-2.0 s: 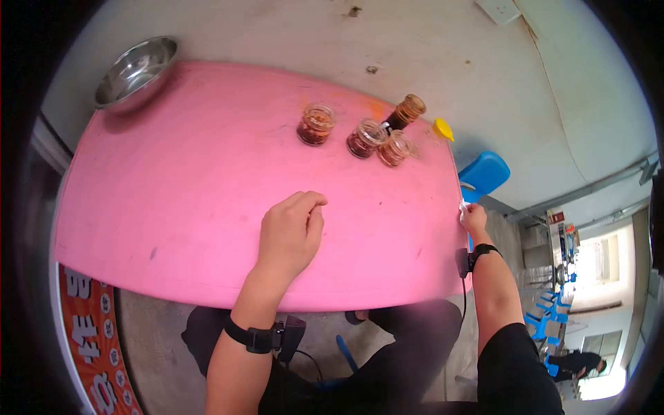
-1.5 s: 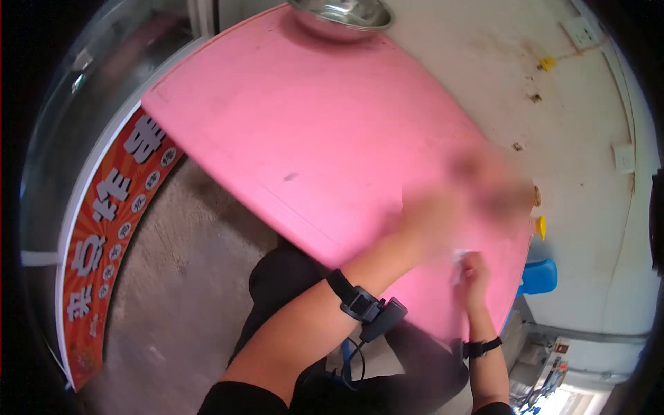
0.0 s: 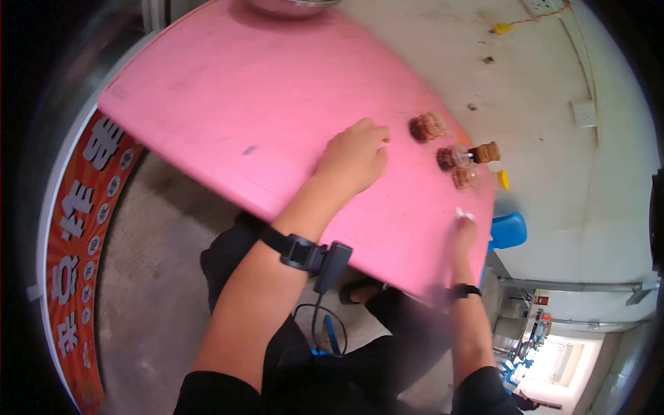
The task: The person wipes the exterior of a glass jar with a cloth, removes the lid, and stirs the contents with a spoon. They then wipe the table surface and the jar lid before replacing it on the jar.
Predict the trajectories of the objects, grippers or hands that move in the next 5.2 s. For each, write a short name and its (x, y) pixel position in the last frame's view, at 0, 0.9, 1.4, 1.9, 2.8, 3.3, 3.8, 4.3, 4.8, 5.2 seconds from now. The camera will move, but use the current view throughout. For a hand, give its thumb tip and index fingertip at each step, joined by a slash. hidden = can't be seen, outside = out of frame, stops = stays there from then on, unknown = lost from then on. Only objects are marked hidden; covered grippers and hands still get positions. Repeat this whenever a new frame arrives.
crumpled white tissue: (463, 215) (424, 184) (478, 261) (424, 238) (394, 150) (372, 101) (259, 85) (328, 41) (329, 82) (202, 100)
left hand: (381, 148)/(382, 139) (386, 149)/(387, 142) (377, 145)/(379, 139) (389, 163)/(389, 157) (400, 150)/(399, 146) (330, 97)/(339, 98) (302, 76)/(315, 77) (279, 73)/(292, 71) (274, 78)/(286, 76) (272, 71)/(284, 70)
right hand: (458, 221)/(457, 221) (425, 201)/(422, 196) (468, 263)/(469, 255) (423, 255)/(421, 248) (430, 178)/(426, 175) (374, 113)/(373, 112) (276, 85)/(279, 87) (331, 47)/(331, 50) (334, 90)/(331, 87) (227, 96)/(219, 92)

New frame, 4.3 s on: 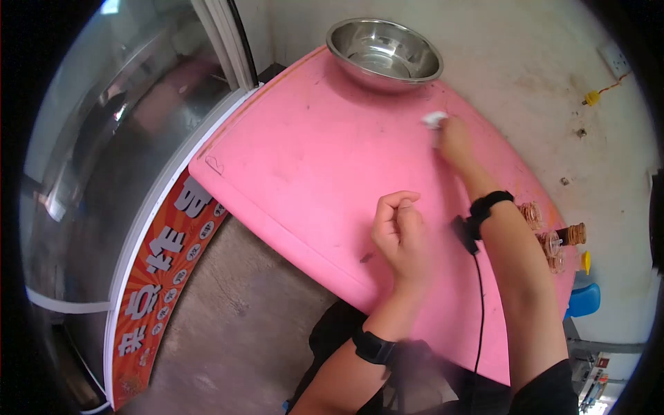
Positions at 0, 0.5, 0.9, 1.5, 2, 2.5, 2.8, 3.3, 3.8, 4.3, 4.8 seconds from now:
crumpled white tissue: (434, 120) (441, 178) (314, 195) (288, 143) (384, 124) (446, 161) (459, 292) (542, 296) (560, 313) (471, 335) (517, 335)
left hand: (404, 199)/(418, 199) (404, 217)/(415, 214) (406, 222)/(417, 218) (408, 282)/(415, 270) (428, 287)/(434, 279) (438, 253)/(443, 245) (480, 245)/(484, 245) (512, 252)/(514, 255) (516, 250)/(517, 252) (518, 251)/(519, 253) (512, 254)/(511, 255)
right hand: (438, 129)/(437, 130) (446, 188)/(443, 184) (342, 195)/(333, 189) (312, 155)/(299, 149) (385, 140)/(378, 136) (442, 177)/(438, 174) (465, 300)/(464, 296) (539, 307)/(538, 302) (553, 316)/(553, 315) (489, 342)/(486, 339) (512, 350)/(512, 344)

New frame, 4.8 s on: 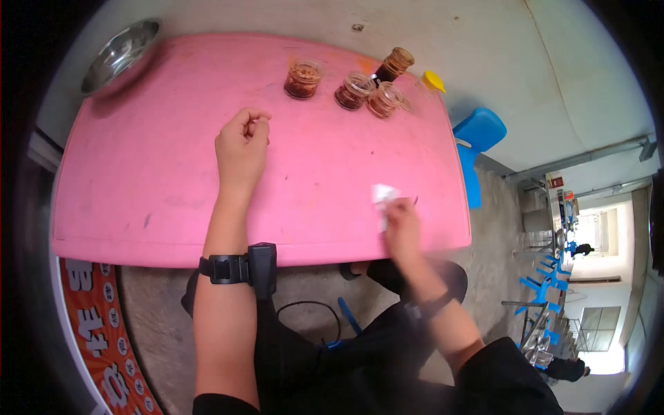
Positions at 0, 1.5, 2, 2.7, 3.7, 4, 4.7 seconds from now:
crumpled white tissue: (384, 196) (344, 181) (414, 141) (395, 133) (268, 183) (442, 147) (444, 142)
left hand: (261, 120)/(266, 121) (269, 117)/(270, 130) (249, 109)/(250, 123) (238, 112)/(240, 125) (222, 114)/(228, 128) (219, 115)/(221, 128) (236, 110)/(236, 126)
right hand: (391, 216)/(386, 209) (361, 192)/(353, 186) (414, 151)/(412, 143) (393, 143)/(391, 139) (290, 185)/(282, 180) (436, 152)/(437, 149) (442, 152)/(440, 150)

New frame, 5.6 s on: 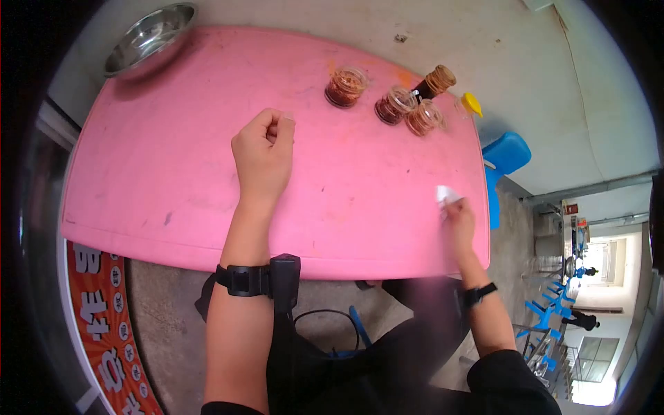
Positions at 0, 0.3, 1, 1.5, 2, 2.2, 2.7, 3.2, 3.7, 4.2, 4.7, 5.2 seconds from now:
crumpled white tissue: (446, 197) (423, 224) (402, 179) (446, 142) (467, 128) (466, 129) (464, 133) (442, 197) (273, 66) (274, 28) (193, 79) (413, 194)
left hand: (289, 115)/(287, 130) (302, 123)/(299, 138) (308, 124)/(307, 139) (306, 115)/(306, 131) (307, 124)/(305, 136) (304, 127)/(301, 139) (314, 121)/(309, 133) (298, 121)/(296, 133) (191, 122)/(205, 135) (200, 153)/(204, 163) (190, 134)/(199, 146) (193, 140)/(201, 154)
right hand: (448, 209)/(446, 207) (435, 240)/(430, 228) (413, 189)/(413, 186) (452, 151)/(451, 152) (470, 129)/(470, 129) (466, 113)/(468, 112) (470, 139)/(468, 136) (447, 201)/(448, 201) (282, 69)/(284, 66) (271, 31)/(277, 28) (200, 79)/(203, 78) (414, 202)/(417, 200)

